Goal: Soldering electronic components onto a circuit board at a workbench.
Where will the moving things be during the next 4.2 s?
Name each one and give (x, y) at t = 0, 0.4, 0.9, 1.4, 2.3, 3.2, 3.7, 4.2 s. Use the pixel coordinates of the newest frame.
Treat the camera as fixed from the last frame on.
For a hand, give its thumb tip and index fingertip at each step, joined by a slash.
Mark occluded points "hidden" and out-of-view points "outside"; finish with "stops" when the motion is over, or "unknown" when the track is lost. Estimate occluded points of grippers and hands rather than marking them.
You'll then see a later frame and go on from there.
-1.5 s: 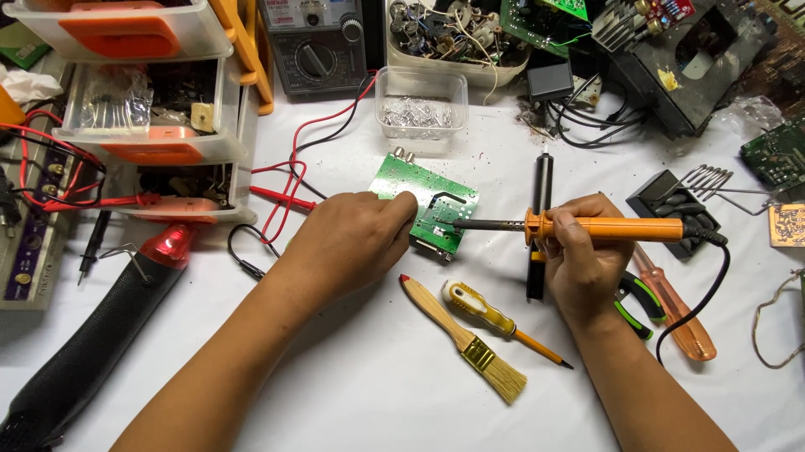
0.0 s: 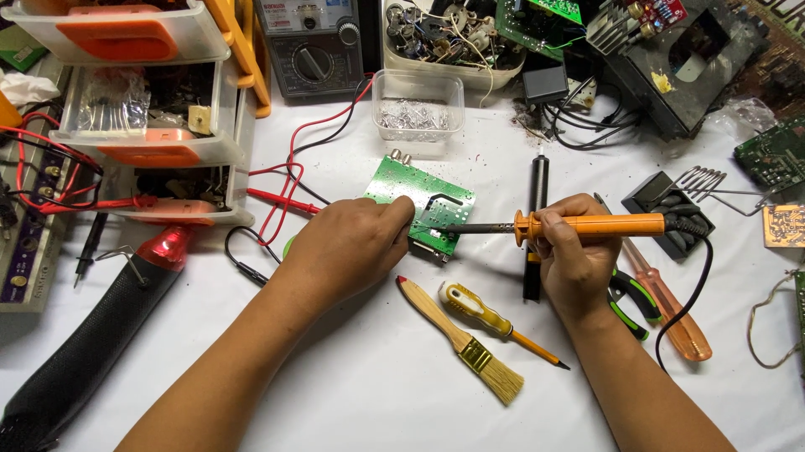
orange soldering iron: (566, 226) (567, 227) (568, 226) (568, 227) (568, 226) (567, 225) (568, 225) (586, 220)
thin solder wire: hidden hidden (418, 224) (420, 226) (412, 214) (410, 214) (410, 214) (408, 208)
left hand: (401, 225)/(397, 223) (402, 222)/(397, 224) (402, 223)/(396, 224) (403, 224)/(400, 224) (395, 213)/(392, 211) stops
right hand: (551, 216)/(543, 221) (551, 215)/(542, 220) (551, 215)/(544, 219) (552, 214)/(544, 218) (549, 215)/(541, 219) (552, 212)/(545, 218) (553, 211)/(545, 216) (576, 205)/(566, 209)

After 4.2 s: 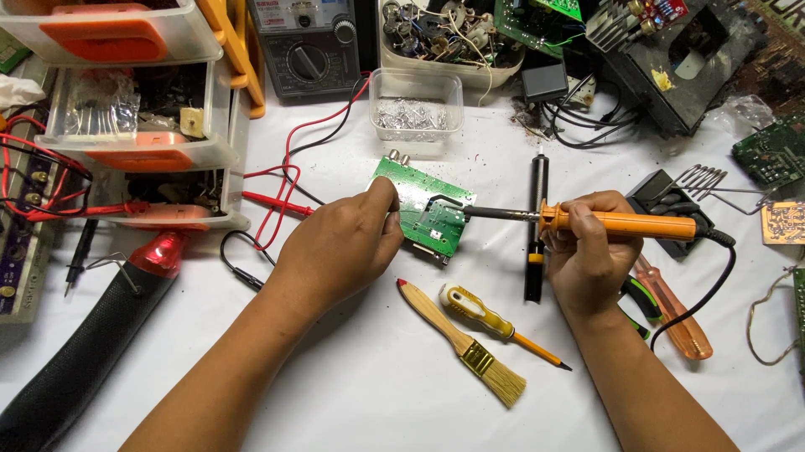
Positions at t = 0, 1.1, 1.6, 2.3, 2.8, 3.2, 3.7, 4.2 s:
orange soldering iron: (589, 221) (607, 212) (593, 214) (582, 212) (583, 213) (590, 210) stops
thin solder wire: (407, 211) (389, 200) (408, 197) (416, 183) (419, 184) (419, 185) hidden hidden
left hand: (390, 214)/(389, 210) (386, 203)/(384, 201) (399, 203)/(393, 192) (406, 184)/(403, 181) (406, 185)/(401, 182) (407, 186)/(402, 183) (407, 179)/(400, 178) (382, 152)/(379, 158)
right hand: (578, 206)/(568, 209) (596, 195)/(585, 198) (580, 197)/(569, 199) (569, 197)/(557, 199) (570, 198)/(558, 200) (578, 195)/(566, 197) (586, 194)/(574, 195) (585, 192)/(574, 193)

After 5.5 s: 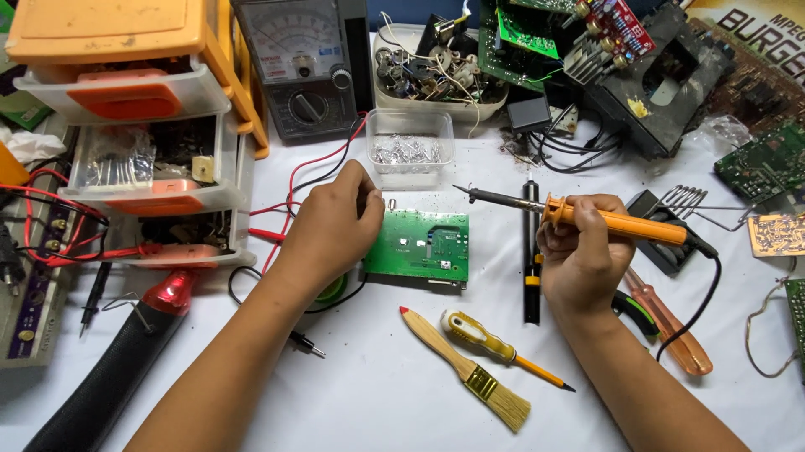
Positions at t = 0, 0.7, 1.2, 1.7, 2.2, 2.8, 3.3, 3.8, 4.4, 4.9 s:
orange soldering iron: (591, 217) (543, 202) (530, 218) (521, 222) stops
right hand: (581, 198)/(569, 204) (528, 186)/(520, 193) (515, 203)/(504, 208) (506, 208)/(499, 209) (503, 209)/(498, 210) (503, 212)/(497, 213) stops

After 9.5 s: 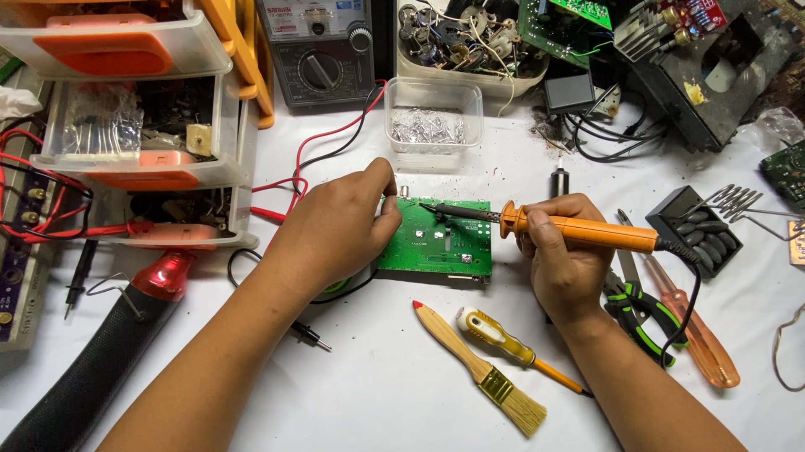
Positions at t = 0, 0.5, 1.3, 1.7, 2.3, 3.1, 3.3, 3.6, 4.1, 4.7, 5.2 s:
orange soldering iron: (553, 227) (552, 226) (584, 221) (573, 229) (564, 233) stops
thin solder wire: (402, 197) (402, 196) (414, 197) (420, 194) (423, 198) (424, 199) (425, 199) (419, 188) stops
left hand: (385, 197)/(387, 198) (385, 195)/(387, 196) (394, 198)/(394, 195) (404, 193)/(402, 192) (407, 196)/(404, 197) (411, 197)/(406, 198) (411, 197)/(405, 199) (403, 188)/(401, 192) (399, 187)/(397, 190) stops
right hand: (540, 214)/(529, 211) (539, 213)/(528, 211) (571, 203)/(559, 203) (558, 213)/(549, 213) (552, 217)/(540, 215) stops

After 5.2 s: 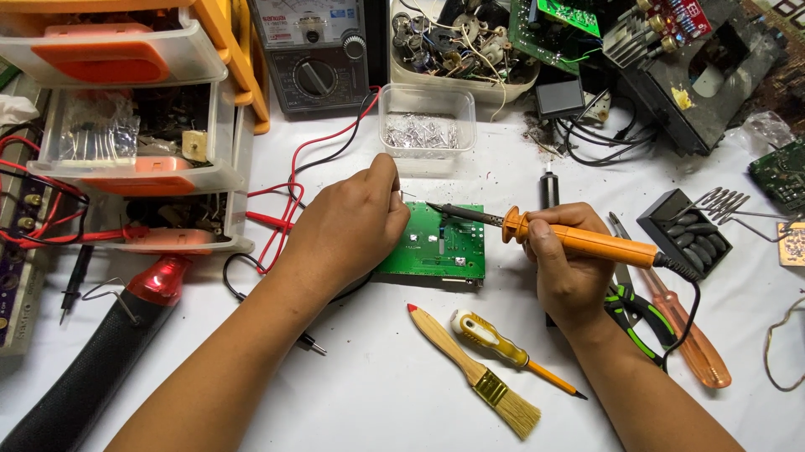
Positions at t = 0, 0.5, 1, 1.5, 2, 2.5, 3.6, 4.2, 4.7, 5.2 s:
thin solder wire: (409, 193) (410, 196) (410, 197) (410, 197) (411, 200) (420, 205) (420, 205) (420, 205) (419, 204) (416, 195)
left hand: (388, 193)/(390, 193) (388, 194)/(390, 192) (387, 192)/(389, 192) (388, 194)/(390, 192) (391, 195)/(391, 194) (401, 204)/(397, 204) (404, 202)/(399, 207) (405, 203)/(398, 208) (403, 203)/(399, 206) (398, 192)/(396, 196)

